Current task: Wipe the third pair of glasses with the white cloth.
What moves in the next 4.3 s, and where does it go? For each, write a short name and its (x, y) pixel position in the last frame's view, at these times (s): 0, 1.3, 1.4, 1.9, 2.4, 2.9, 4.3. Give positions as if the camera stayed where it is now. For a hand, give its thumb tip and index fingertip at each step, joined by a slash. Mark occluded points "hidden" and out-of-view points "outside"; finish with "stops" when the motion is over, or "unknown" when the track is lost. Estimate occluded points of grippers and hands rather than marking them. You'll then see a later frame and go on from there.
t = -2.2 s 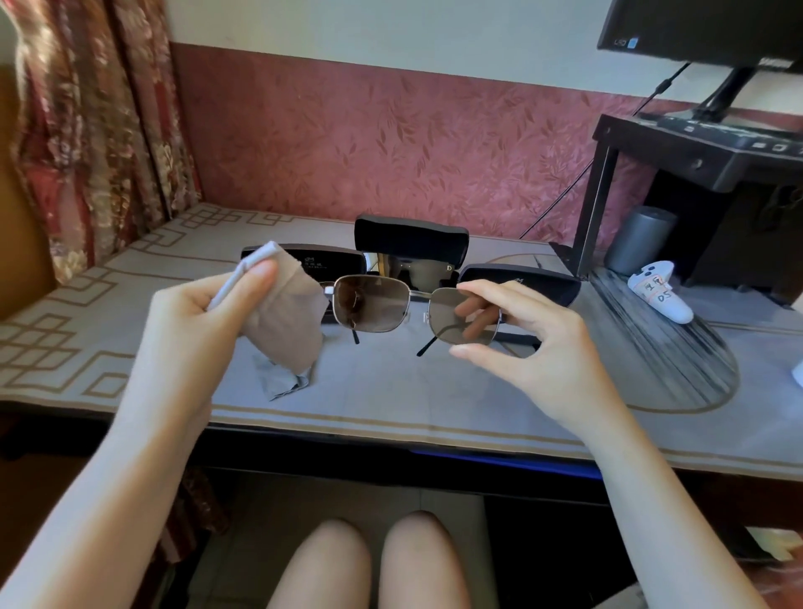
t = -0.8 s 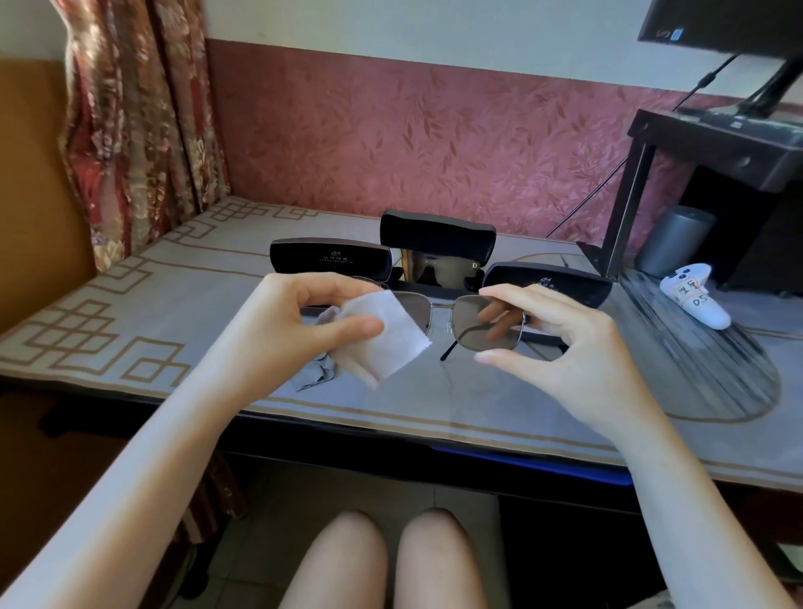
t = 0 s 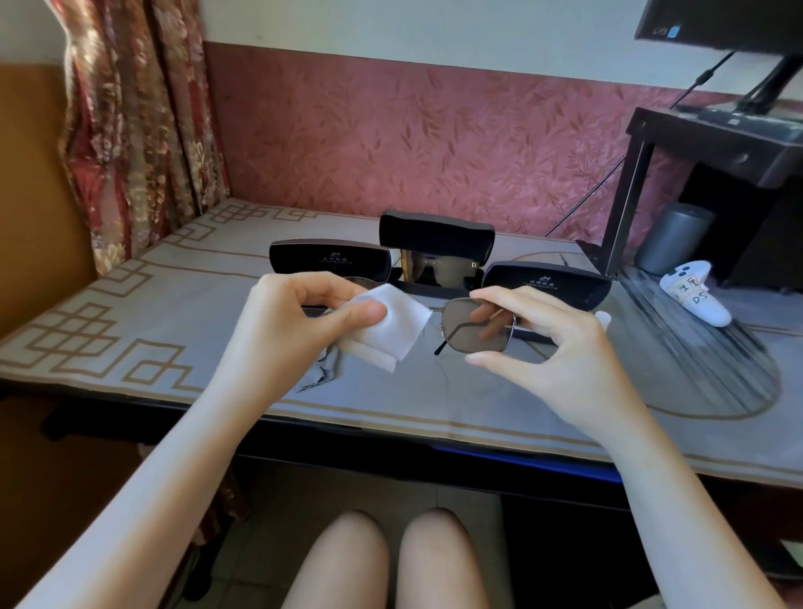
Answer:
white cleaning cloth: (386, 325) (387, 314) (385, 315) (412, 317) (435, 318) (405, 297) (384, 320)
left hand: (383, 305)/(377, 308) (373, 307)/(396, 299) (366, 308)/(394, 301) (404, 307)/(407, 313) (429, 314)/(428, 318) (388, 286)/(399, 303) (387, 322)/(393, 326)

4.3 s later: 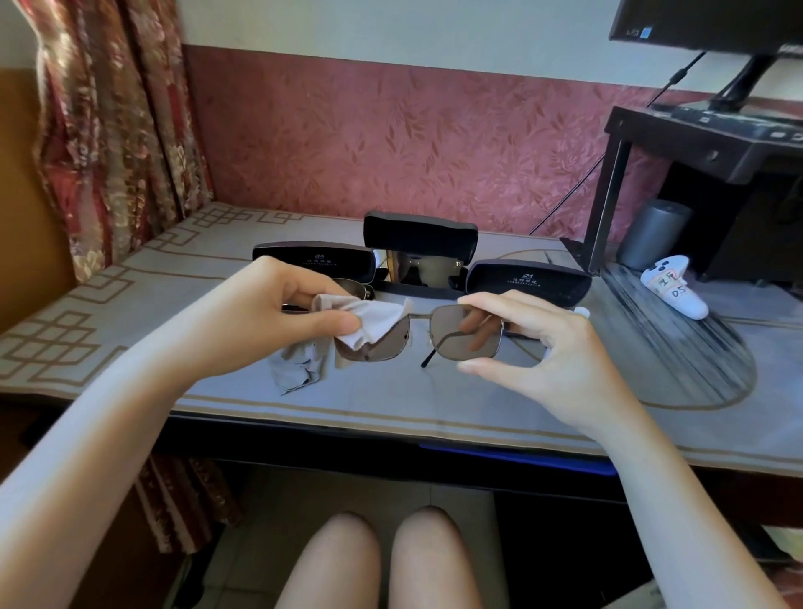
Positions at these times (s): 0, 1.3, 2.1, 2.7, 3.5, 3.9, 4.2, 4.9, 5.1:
metal-framed brown-tinted sunglasses: (420, 328) (422, 329) (420, 321) (411, 329) (415, 312) (409, 312) (417, 326) stops
white cleaning cloth: (364, 320) (378, 334) (388, 299) (445, 310) (457, 312) (451, 312) (441, 346) (462, 349) (462, 350)
left hand: (367, 323)/(373, 326) (388, 363)/(370, 354) (397, 293)/(388, 326) (451, 331)/(412, 338) (375, 346)/(386, 280) (370, 350)/(378, 284) (376, 360)/(392, 292) (384, 370)/(393, 299) (386, 370)/(392, 301)
right hand: (455, 355)/(449, 296) (455, 360)/(452, 304) (452, 356)/(449, 296) (442, 359)/(471, 233) (454, 352)/(451, 287) (476, 300)/(460, 291) (413, 343)/(432, 343) (405, 333)/(462, 337) (408, 307)/(452, 339)

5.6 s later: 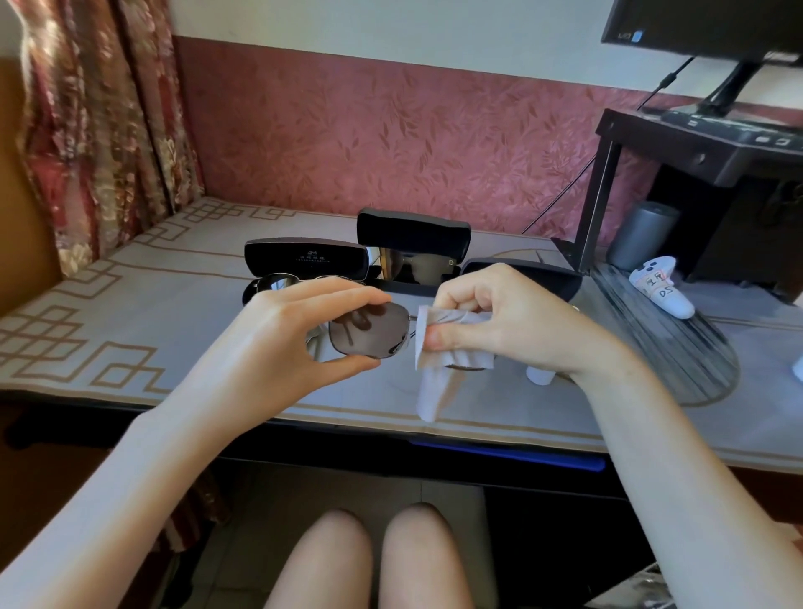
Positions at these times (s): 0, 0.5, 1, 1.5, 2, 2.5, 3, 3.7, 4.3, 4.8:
metal-framed brown-tinted sunglasses: (414, 330) (411, 317) (423, 338) (427, 342) (433, 340) (427, 337) (429, 328) (428, 324) (424, 324) (432, 331)
white cleaning cloth: (449, 345) (488, 324) (470, 364) (473, 363) (467, 360) (462, 354) (476, 337) (497, 352) (485, 354) (471, 350)
left hand: (376, 366)/(390, 300) (375, 354)/(379, 286) (380, 373)/(389, 307) (386, 374)/(397, 310) (392, 369)/(402, 306) (385, 369)/(398, 305) (392, 361)/(400, 295) (390, 365)/(398, 297) (385, 368)/(392, 296) (393, 368)/(405, 300)
right hand: (416, 340)/(434, 346) (471, 304)/(480, 334) (438, 369)/(441, 357) (462, 384)/(473, 381) (435, 380)/(450, 363) (432, 355)/(450, 360) (444, 300)/(470, 344) (466, 349)/(475, 349) (464, 336)/(469, 349) (436, 353)/(454, 345)

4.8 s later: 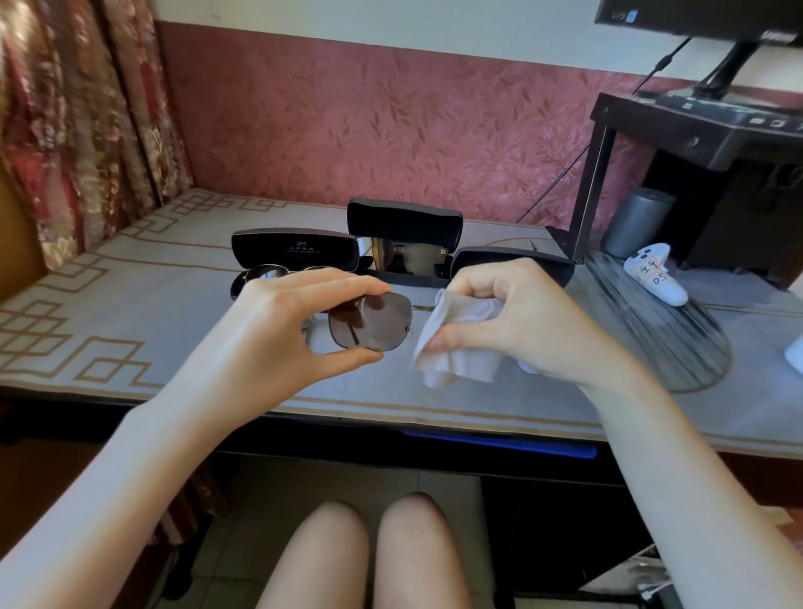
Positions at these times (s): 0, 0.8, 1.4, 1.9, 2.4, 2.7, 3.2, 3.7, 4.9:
metal-framed brown-tinted sunglasses: (419, 320) (418, 316) (406, 307) (388, 289) (367, 283) (378, 289) (377, 294) (367, 288) (392, 294)
white cleaning cloth: (458, 339) (455, 333) (497, 348) (506, 278) (498, 292) (481, 318) (443, 346) (458, 371) (452, 367)
left hand: (380, 358)/(391, 289) (383, 359)/(391, 290) (377, 353)/(375, 275) (353, 341)/(367, 260) (344, 332)/(336, 258) (350, 339)/(349, 266) (351, 339)/(342, 271) (344, 338)/(343, 271) (362, 331)/(360, 254)
right hand: (423, 342)/(441, 334) (414, 304)/(437, 326) (480, 336)/(494, 346) (504, 251)/(467, 274) (509, 257)/(471, 292) (474, 270)/(450, 321) (451, 300)/(449, 340) (439, 342)/(455, 371) (491, 280)/(466, 279)

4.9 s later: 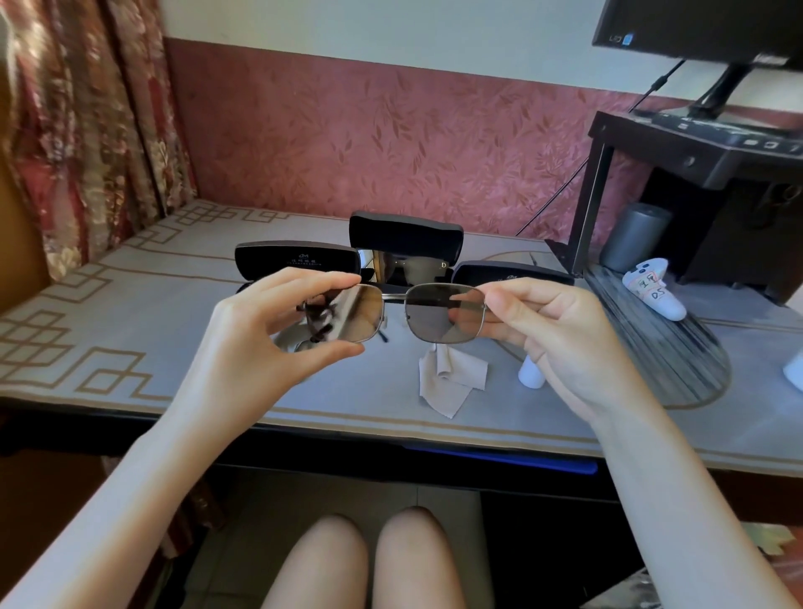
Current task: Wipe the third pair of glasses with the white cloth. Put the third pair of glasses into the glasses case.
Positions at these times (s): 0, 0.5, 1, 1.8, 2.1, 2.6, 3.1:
metal-framed brown-tinted sunglasses: (394, 310) (401, 312) (468, 270) (517, 300) (513, 307) (512, 312) (508, 318)
left hand: (364, 347)/(363, 270) (371, 351)/(370, 272) (437, 306)/(435, 237) (458, 285)/(466, 277) (455, 290)/(465, 288) (461, 296)/(463, 285) (460, 301)/(465, 289)
right hand: (492, 297)/(467, 295) (494, 299)/(470, 294) (553, 264)/(542, 259) (574, 302)/(564, 297) (572, 305)/(559, 301) (563, 314)/(553, 312) (556, 324)/(550, 318)

